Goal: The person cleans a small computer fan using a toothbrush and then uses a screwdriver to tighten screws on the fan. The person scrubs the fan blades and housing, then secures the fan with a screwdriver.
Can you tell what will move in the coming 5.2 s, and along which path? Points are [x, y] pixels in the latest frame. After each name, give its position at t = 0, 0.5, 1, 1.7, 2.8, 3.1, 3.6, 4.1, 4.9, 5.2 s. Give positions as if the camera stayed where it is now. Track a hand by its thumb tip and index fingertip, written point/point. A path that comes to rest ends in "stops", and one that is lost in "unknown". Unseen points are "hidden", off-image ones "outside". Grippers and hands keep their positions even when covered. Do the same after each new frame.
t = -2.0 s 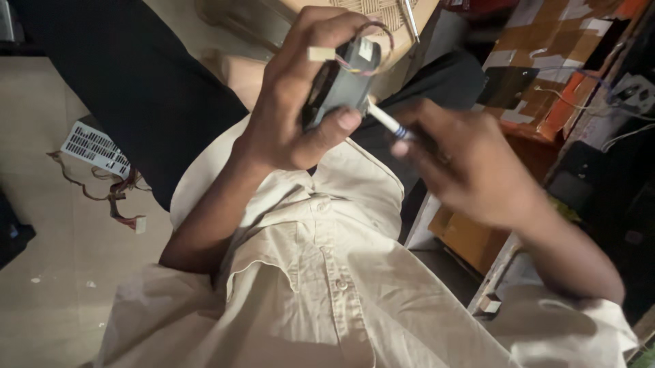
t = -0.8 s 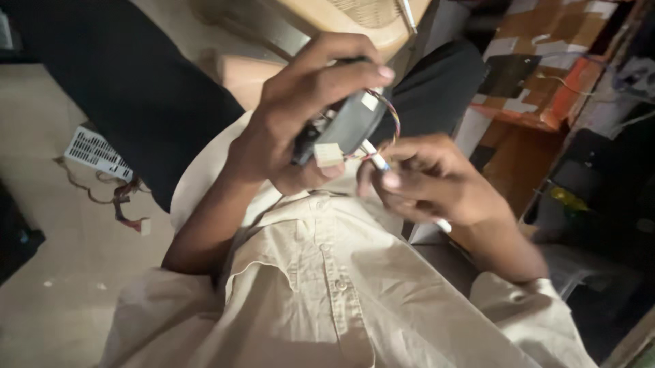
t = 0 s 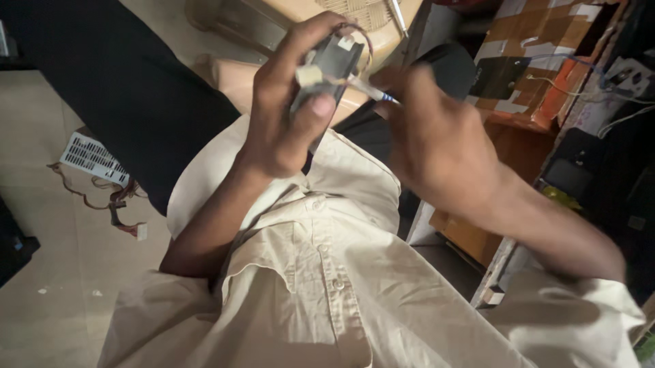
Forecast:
black round computer fan: [327, 77] [324, 77] [329, 86] [346, 100] [345, 108] [354, 130] [301, 65] [265, 40] [261, 38] [248, 39]
white toothbrush: [387, 98] [367, 88] [369, 89] [382, 137] [410, 104] [429, 81] [392, 81] [595, 170] hidden hidden
left hand: [329, 100]/[339, 24] [324, 88]/[324, 20] [338, 129]/[334, 35] [320, 166]/[360, 48] [317, 144]/[353, 31] [348, 153]/[369, 61] [256, 54]/[306, 4] [236, 18]/outside [227, 18]/outside [214, 23]/outside
right hand: [392, 112]/[397, 91] [386, 80]/[397, 73] [380, 110]/[375, 104] [402, 165]/[401, 159] [423, 123]/[417, 122] [437, 108]/[432, 110] [395, 95]/[397, 94] [593, 195]/[593, 191] [448, 159]/[399, 181] [490, 117]/[465, 105]

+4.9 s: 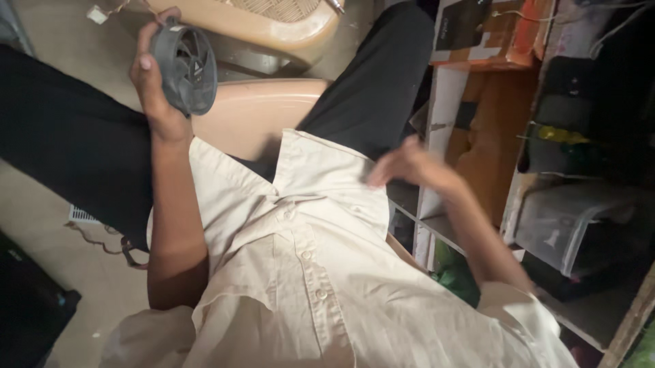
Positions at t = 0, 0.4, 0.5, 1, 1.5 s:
black round computer fan: [185, 68] [177, 73] [185, 71] [202, 72] [194, 66]
red and blue screwdriver: [336, 5] [336, 5] [336, 5] [473, 68] [588, 120]
left hand: [140, 61]/[170, 20] [135, 69]/[159, 25] [141, 64]/[160, 22] [169, 60]/[187, 26] [156, 54]/[181, 18]
right hand: [414, 134]/[376, 167] [446, 79]/[420, 74] [367, 85]/[362, 80] outside [580, 145]/[610, 133]

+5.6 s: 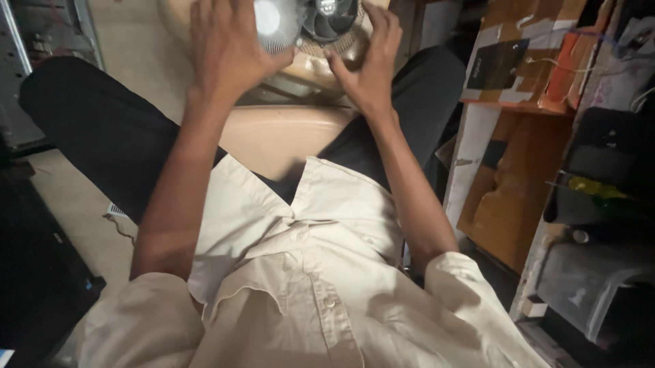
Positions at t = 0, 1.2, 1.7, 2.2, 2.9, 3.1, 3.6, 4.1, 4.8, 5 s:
black round computer fan: [330, 15] [259, 38] [254, 39] [250, 38] [251, 41] [251, 42] [251, 41] [250, 42] [244, 48] [249, 48]
round finned metal heatsink: [274, 22] [247, 69] [246, 73] [244, 74] [247, 76] [247, 76] [247, 75] stops
left hand: [287, 50]/outside [274, 71]/[229, 28] [279, 73]/[230, 32] [278, 75]/[229, 32] [276, 73]/[231, 32] [278, 75]/[232, 32] [277, 73]/[232, 30] [278, 70]/[233, 28] [283, 70]/[234, 32] [282, 71]/[235, 33]
right hand: [329, 54]/[366, 9] [270, 72]/[273, 7] [265, 68]/[263, 13] [253, 62]/[259, 14] [254, 65]/[258, 16] [253, 64]/[259, 21] [251, 66]/[257, 19] [252, 64]/[257, 19] [242, 39]/[264, 22] [243, 35]/[273, 19]

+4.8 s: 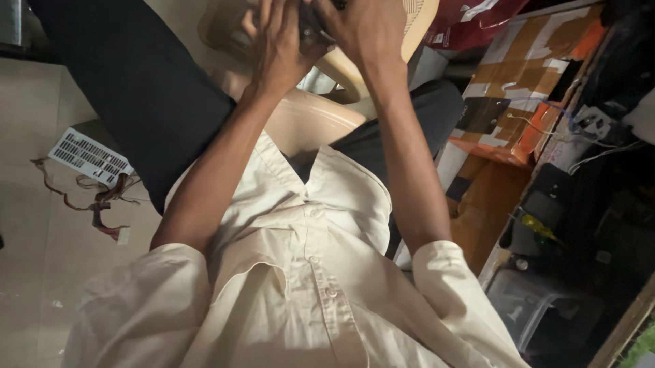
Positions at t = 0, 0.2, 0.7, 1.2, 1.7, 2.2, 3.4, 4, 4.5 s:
black round computer fan: [319, 12] [323, 13] [350, 24] [370, 19] stops
round finned metal heatsink: [312, 39] [314, 40] [345, 39] [366, 34] stops
left hand: [331, 48]/outside [329, 47]/outside [329, 50]/outside [318, 44]/outside [318, 41]/outside [311, 41]/outside [299, 32]/outside [303, 34]/outside [305, 33]/outside
right hand: [316, 2]/outside outside [378, 143]/[392, 116] [436, 193]/[441, 182] [499, 215]/[507, 217] [534, 234]/[542, 230] [556, 251]/[569, 250] [512, 244]/[518, 237] [514, 253]/[539, 262]

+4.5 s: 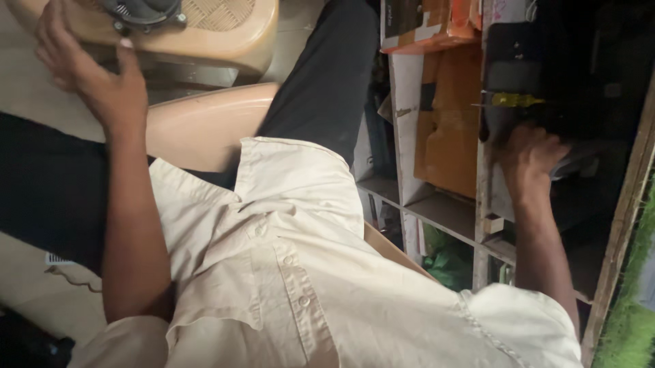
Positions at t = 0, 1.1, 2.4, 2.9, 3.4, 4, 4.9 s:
red and blue screwdriver: hidden [324, 93] [175, 99] [142, 110] [112, 102] [294, 60] [299, 49]
left hand: [127, 54]/[61, 5] [307, 125]/[297, 119] [226, 88]/[213, 105] [182, 85]/[168, 72] [146, 76]/[138, 73] [89, 60]/[87, 38] [117, 66]/[114, 55]
right hand: [498, 143]/[528, 140] [295, 174]/[306, 171] [363, 44]/[358, 39] [191, 75]/[190, 73] [184, 121]/[169, 88] [331, 38]/[337, 21] [346, 34]/[356, 9]

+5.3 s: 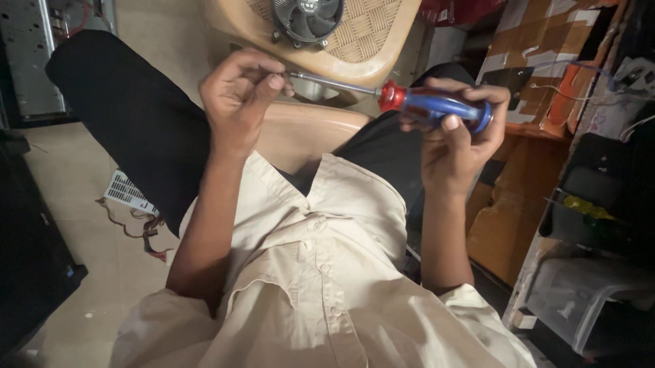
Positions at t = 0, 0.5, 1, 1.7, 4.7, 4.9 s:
red and blue screwdriver: [392, 97] [388, 99] [389, 96] [395, 101] outside outside
left hand: [281, 76]/[277, 67] [280, 78]/[277, 69] [284, 81]/[279, 73] [324, 121]/[312, 103] [329, 35]/outside [327, 38]/outside
right hand: [451, 114]/[474, 92] [445, 116]/[468, 94] [457, 100]/[463, 90] [446, 83]/[433, 80] outside outside

